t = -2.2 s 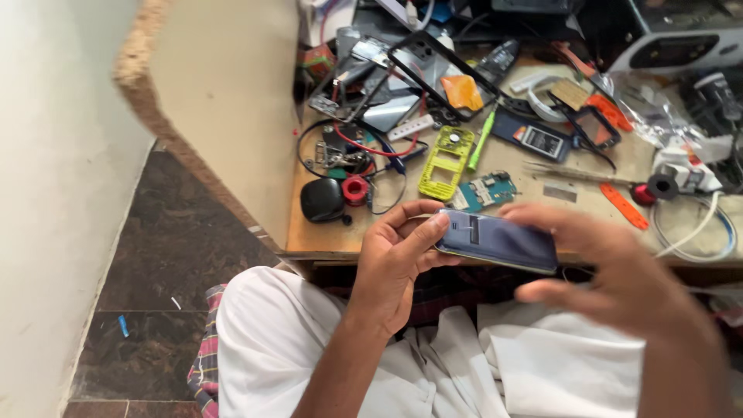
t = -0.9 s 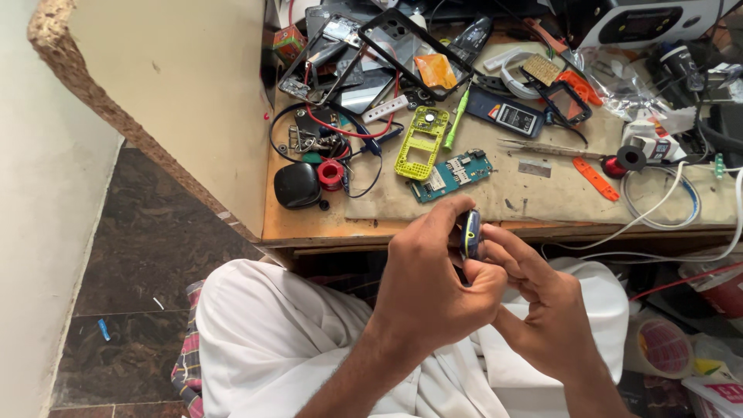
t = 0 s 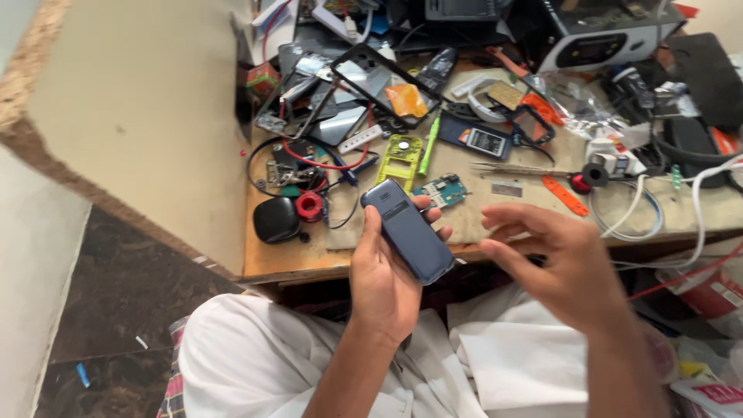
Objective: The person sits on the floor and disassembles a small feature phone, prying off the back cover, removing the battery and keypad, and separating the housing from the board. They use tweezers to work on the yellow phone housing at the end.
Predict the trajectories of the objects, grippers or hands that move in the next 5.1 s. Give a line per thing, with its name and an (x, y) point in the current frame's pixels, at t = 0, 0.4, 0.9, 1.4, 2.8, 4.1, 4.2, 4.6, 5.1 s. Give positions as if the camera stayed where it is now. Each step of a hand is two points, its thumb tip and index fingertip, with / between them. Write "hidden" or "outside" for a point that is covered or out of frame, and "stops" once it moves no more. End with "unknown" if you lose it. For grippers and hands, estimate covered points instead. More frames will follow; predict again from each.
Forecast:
dark blue feature phone with yellow trim: (409, 231) (448, 247) (475, 310) (487, 328) (478, 361) (485, 353) (484, 352) (493, 343) (499, 347)
left hand: (365, 209)/(418, 199) (380, 244)/(388, 214) (444, 323)/(492, 288) (469, 339)/(487, 301) (460, 394)/(475, 339) (474, 364)/(492, 329) (475, 364)/(492, 329) (474, 353)/(496, 316) (479, 351)/(499, 330)
right hand: (484, 256)/(480, 217) (481, 288)/(489, 226) (495, 330)/(505, 293) (499, 348)/(520, 317) (552, 338)/(539, 327) (514, 373)/(537, 341) (516, 376)/(540, 344) (504, 371)/(533, 336) (492, 373)/(539, 340)

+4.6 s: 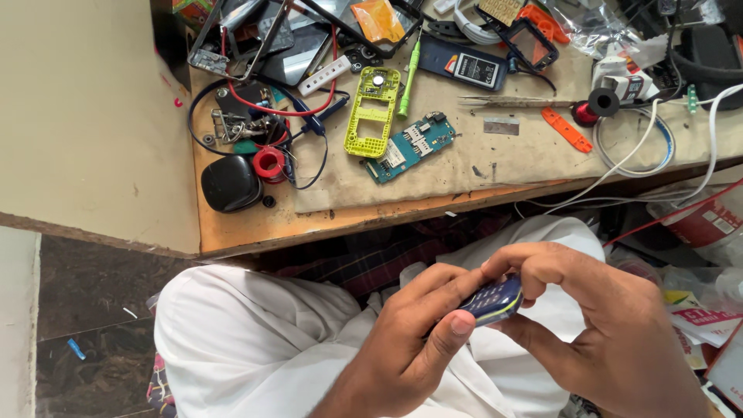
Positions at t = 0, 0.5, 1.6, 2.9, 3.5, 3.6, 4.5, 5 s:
dark blue feature phone with yellow trim: (489, 303) (495, 306) (494, 293) (488, 310) (514, 169) (529, 115) (527, 148) (504, 157)
left hand: (469, 320)/(491, 274) (474, 316)/(494, 287) (472, 310)/(491, 271) (469, 322)/(484, 292) (489, 184)/(500, 152) (514, 131)/(524, 91) (499, 200)/(537, 160) (496, 213)/(503, 175)
right hand: (499, 328)/(531, 293) (487, 330)/(537, 296) (482, 324)/(531, 285) (486, 331)/(520, 294) (517, 189)/(551, 148) (532, 135)/(569, 99) (585, 160)/(568, 109) (520, 197)/(516, 144)

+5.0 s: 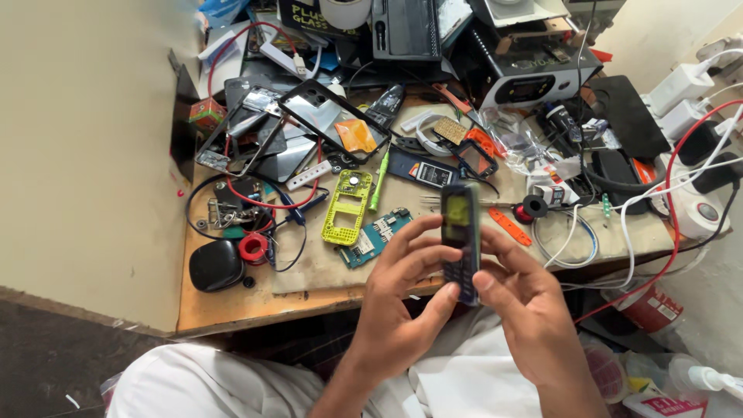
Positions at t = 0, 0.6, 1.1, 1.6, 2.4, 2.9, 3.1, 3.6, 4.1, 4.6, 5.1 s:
dark blue feature phone with yellow trim: (461, 244) (460, 268) (490, 277) (487, 291) (485, 297) (495, 320) (490, 318) (475, 321) (479, 355) (459, 381) (392, 324)
left hand: (456, 294)/(459, 260) (440, 289)/(414, 209) (443, 289)/(439, 233) (458, 308)/(459, 258) (472, 312)/(478, 275) (465, 332)/(473, 312) (472, 331)/(472, 314) (493, 360)/(469, 301) (460, 372)/(476, 330) (468, 414)/(474, 366) (379, 293)/(401, 274)
right hand: (477, 279)/(473, 232) (470, 315)/(493, 254) (505, 308)/(562, 260) (485, 328)/(550, 267) (487, 337)/(524, 279) (502, 340)/(520, 293) (493, 340)/(508, 298) (485, 353)/(516, 307) (492, 385)/(528, 321) (488, 406)/(517, 344) (470, 229)/(468, 214)

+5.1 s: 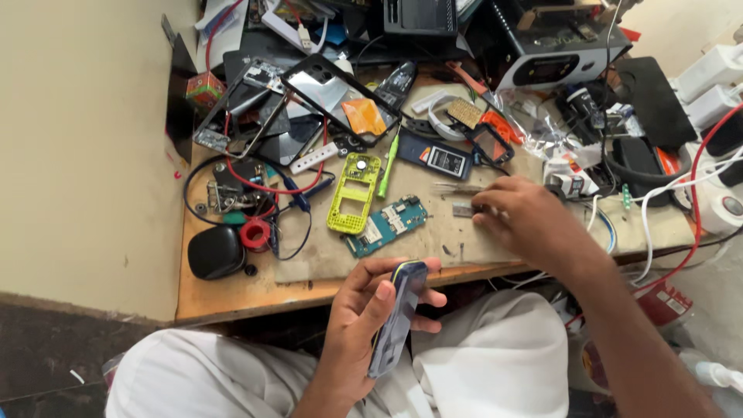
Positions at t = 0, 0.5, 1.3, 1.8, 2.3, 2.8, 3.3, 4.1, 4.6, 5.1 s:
dark blue feature phone with yellow trim: (398, 316) (412, 306) (412, 316) (416, 314) (426, 317) (438, 327) (441, 327) (452, 397) (456, 398) (468, 411)
small metal razor blade: (466, 211) (464, 208) (471, 210) (469, 206) (484, 282) (481, 308) (469, 319) (507, 408) (504, 413) outside
left hand: (386, 284)/(408, 265) (394, 282)/(426, 264) (387, 308)/(423, 285) (388, 316)/(421, 291) (398, 324)/(426, 300) (409, 339)/(435, 312) (422, 345)/(441, 316) outside/(470, 396) outside/(475, 393) outside/(487, 413)
right hand: (479, 218)/(478, 203) (474, 216)/(475, 202) (479, 199)/(473, 184) (470, 212)/(474, 199) (501, 291)/(479, 277) (489, 320)/(472, 303) (477, 321)/(480, 305) (519, 408)/(510, 391) outside/(520, 411) outside

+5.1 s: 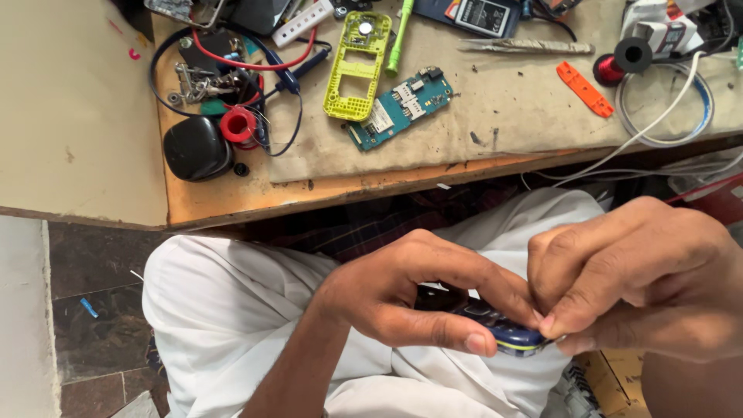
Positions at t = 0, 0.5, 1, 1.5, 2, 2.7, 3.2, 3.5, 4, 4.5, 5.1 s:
dark blue feature phone with yellow trim: (488, 319) (486, 282) (491, 282) (485, 292) (469, 278) (463, 272) (469, 339) (445, 374) (441, 371) (430, 368) (389, 407)
small metal razor blade: (551, 340) (535, 289) (547, 296) (551, 309) (489, 84) stops
left hand: (486, 351)/(509, 322) (483, 297)/(504, 273) (490, 308)/(505, 275) (484, 326)/(505, 287) (455, 306)/(479, 270) (471, 297)/(484, 252) (464, 345)/(481, 321) (434, 382)/(449, 364) (432, 368)/(451, 357) (428, 382)/(435, 343) outside/(397, 337)
right hand: (568, 349)/(559, 333) (547, 307)/(544, 272) (548, 312)/(561, 301) (555, 314)/(567, 296) (480, 92)/(495, 61) (478, 281)/(531, 240) (461, 360)/(472, 313) (441, 400)/(446, 360) (436, 395)/(451, 361) (444, 392)/(449, 343) outside/(392, 400)

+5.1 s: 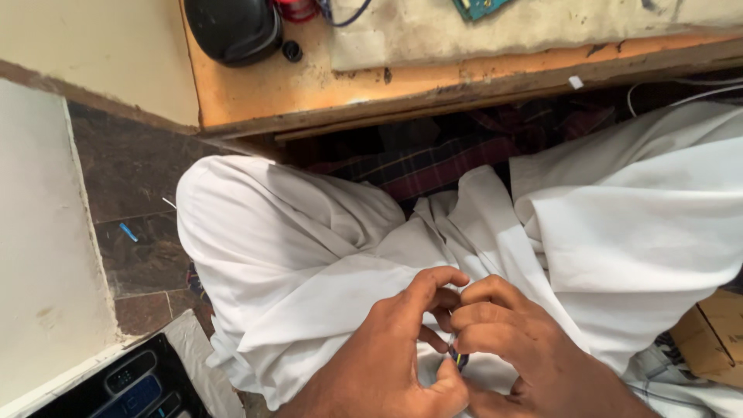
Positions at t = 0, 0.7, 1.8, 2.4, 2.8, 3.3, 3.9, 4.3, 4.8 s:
dark blue feature phone with yellow trim: (456, 356) (441, 376) (355, 314) (392, 343) (392, 341) (455, 322) (519, 336) (584, 353) (571, 371)
left hand: (449, 378)/(465, 283) (452, 401)/(463, 323) (370, 326)/(397, 257) (388, 350)/(397, 282) (393, 347)/(397, 283) (439, 346)/(445, 275) (496, 307)/(531, 281) (476, 308)/(559, 331) (463, 306)/(544, 351)
right hand: (468, 385)/(461, 349) (437, 397)/(463, 391) (373, 325)/(367, 317) (382, 356)/(388, 340) (385, 352)/(390, 337) (442, 295)/(447, 276) (585, 325)/(567, 290) (652, 365)/(686, 329) (641, 400)/(692, 377)

